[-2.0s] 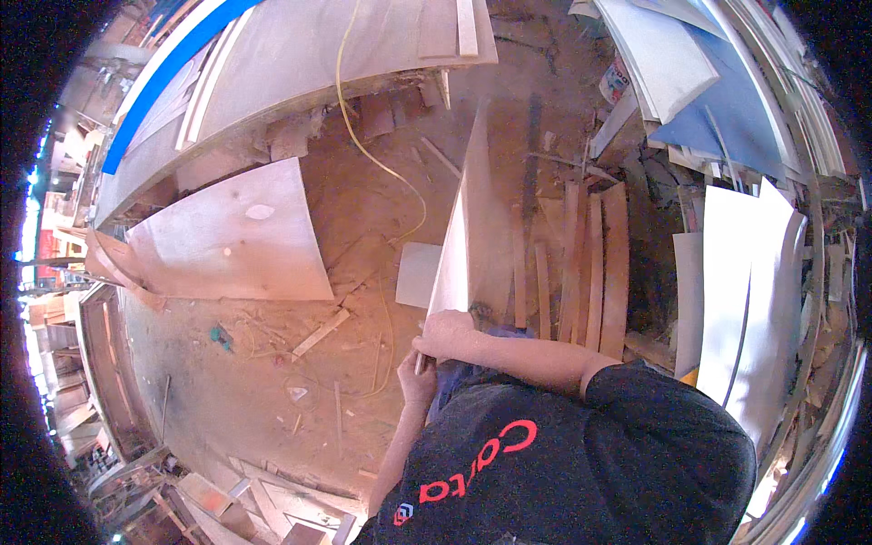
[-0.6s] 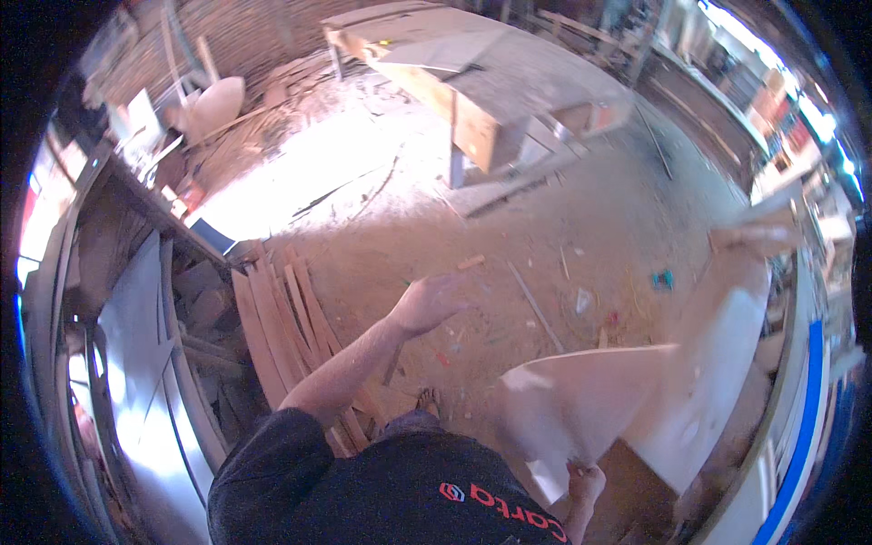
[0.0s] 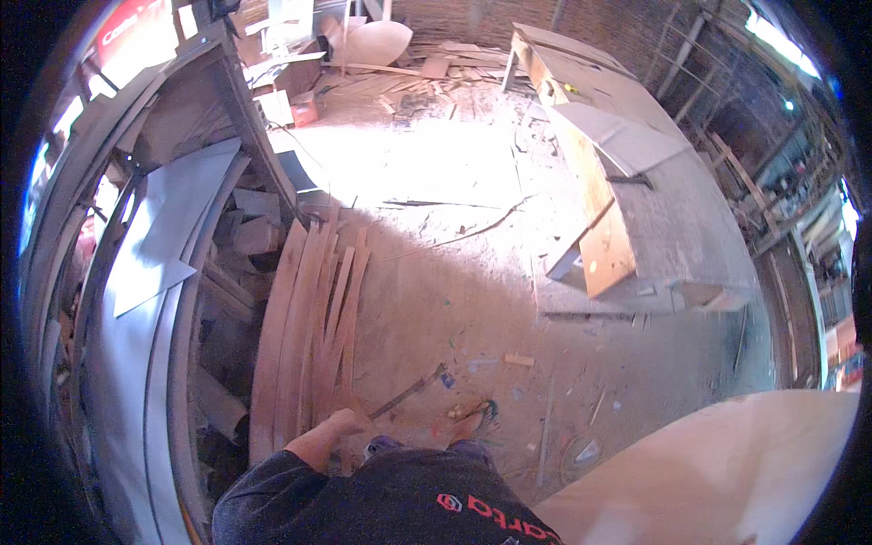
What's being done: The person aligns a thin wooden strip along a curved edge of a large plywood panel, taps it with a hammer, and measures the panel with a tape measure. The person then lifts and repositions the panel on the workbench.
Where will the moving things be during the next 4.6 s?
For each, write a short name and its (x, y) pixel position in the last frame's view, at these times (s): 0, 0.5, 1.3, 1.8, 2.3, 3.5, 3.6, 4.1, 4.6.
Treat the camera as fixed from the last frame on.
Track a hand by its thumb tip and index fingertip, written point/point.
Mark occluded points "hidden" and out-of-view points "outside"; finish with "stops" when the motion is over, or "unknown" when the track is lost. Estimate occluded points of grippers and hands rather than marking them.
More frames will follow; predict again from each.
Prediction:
curved plywood panel: (722, 474) (779, 352) (781, 251) (681, 225) (664, 259) (653, 246) (653, 246) (664, 240) (669, 232)
left hand: (368, 427)/(365, 424) (445, 370)/(436, 366) (572, 183)/(568, 200) (543, 197)/(551, 203) (551, 256)/(555, 263) (539, 226)/(536, 232) (538, 229)/(534, 235) (553, 249)/(543, 254) (539, 253)/(524, 248)
right hand: (688, 523)/(709, 523) (650, 386)/(665, 383) (810, 388)/(815, 402) (759, 345)/(751, 344) (730, 336)/(723, 337) (664, 321)/(666, 324) (660, 307)/(664, 306) (648, 285)/(655, 277) (639, 255)/(643, 247)

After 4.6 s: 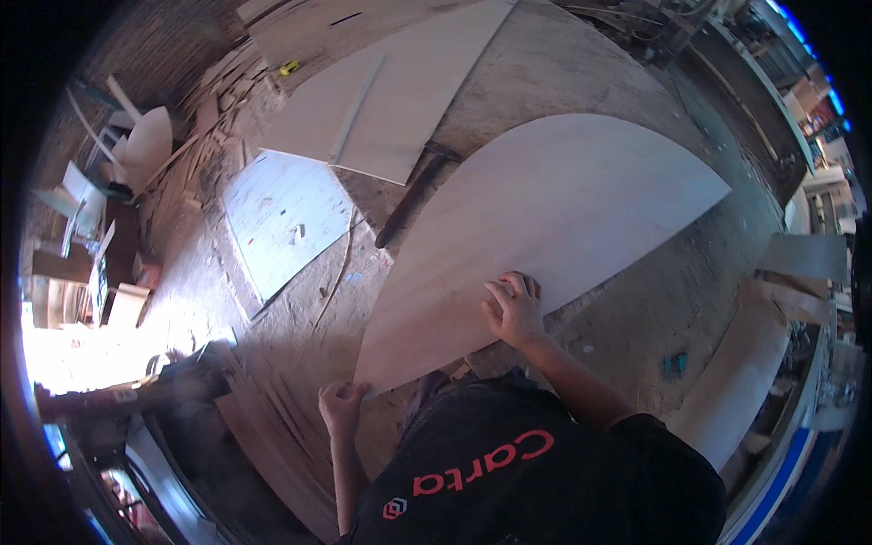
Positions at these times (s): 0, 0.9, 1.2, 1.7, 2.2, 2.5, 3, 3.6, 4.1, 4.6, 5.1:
curved plywood panel: (525, 234) (507, 234) (498, 232) (542, 215) (535, 241) (540, 224) stops
yellow tape measure: (289, 67) (289, 67) (289, 67) (289, 67) (289, 67) (289, 67) (289, 67) (289, 67) (289, 67) (311, 73) (311, 36)
left hand: (363, 388)/(349, 387) (413, 446)/(375, 454) (434, 459)/(410, 464) (365, 476)/(359, 479) (335, 448)/(339, 446) (272, 404)/(278, 404) (227, 324)/(226, 327) (218, 162)/(220, 159) (287, 89)/(288, 71) (322, 90)/(333, 76) (332, 43)/(338, 21)
right hand: (489, 302)/(491, 283) (474, 254)/(476, 229) (491, 225)/(503, 196) (500, 231)/(530, 211) (487, 255)/(532, 250) unknown

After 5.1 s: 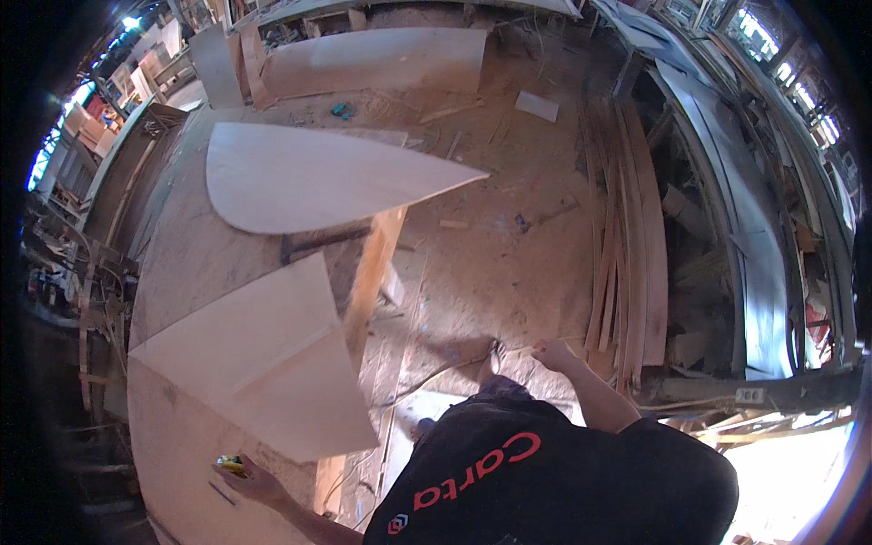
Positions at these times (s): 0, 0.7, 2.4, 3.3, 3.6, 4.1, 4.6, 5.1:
yellow tape measure: (233, 466) (557, 182) (524, 81) (392, 67) (361, 93) (327, 122) stops
left hand: (238, 460)/(213, 465) (540, 198)/(533, 184) (373, 100)/(374, 107) (386, 140)/(380, 152) (359, 175)/(349, 196) (372, 180)/(357, 202) stops
right hand: (531, 355)/(535, 350) (537, 221)/(550, 180) (517, 85)/(517, 90) (386, 70)/(387, 76) (352, 102)/(359, 106) (321, 135)/(330, 140) stops

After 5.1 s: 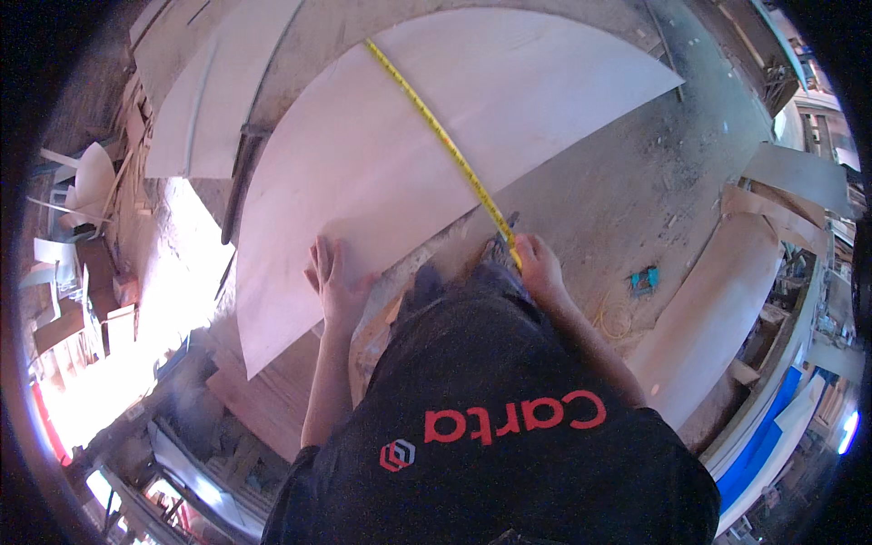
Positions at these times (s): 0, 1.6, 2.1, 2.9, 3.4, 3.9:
yellow tape measure: (518, 255) (515, 222) (528, 211) (537, 222) (506, 211) (404, 168)
left hand: (370, 275)/(337, 240) (341, 270)/(295, 241) (359, 255)/(330, 247) (374, 250)/(313, 233) (408, 235)/(339, 223) (434, 302)/(400, 280)
right hand: (519, 237)/(517, 245) (504, 223)/(507, 219) (520, 210)/(517, 207) (528, 223)/(527, 219) (503, 226)/(489, 211) (402, 183)/(387, 152)

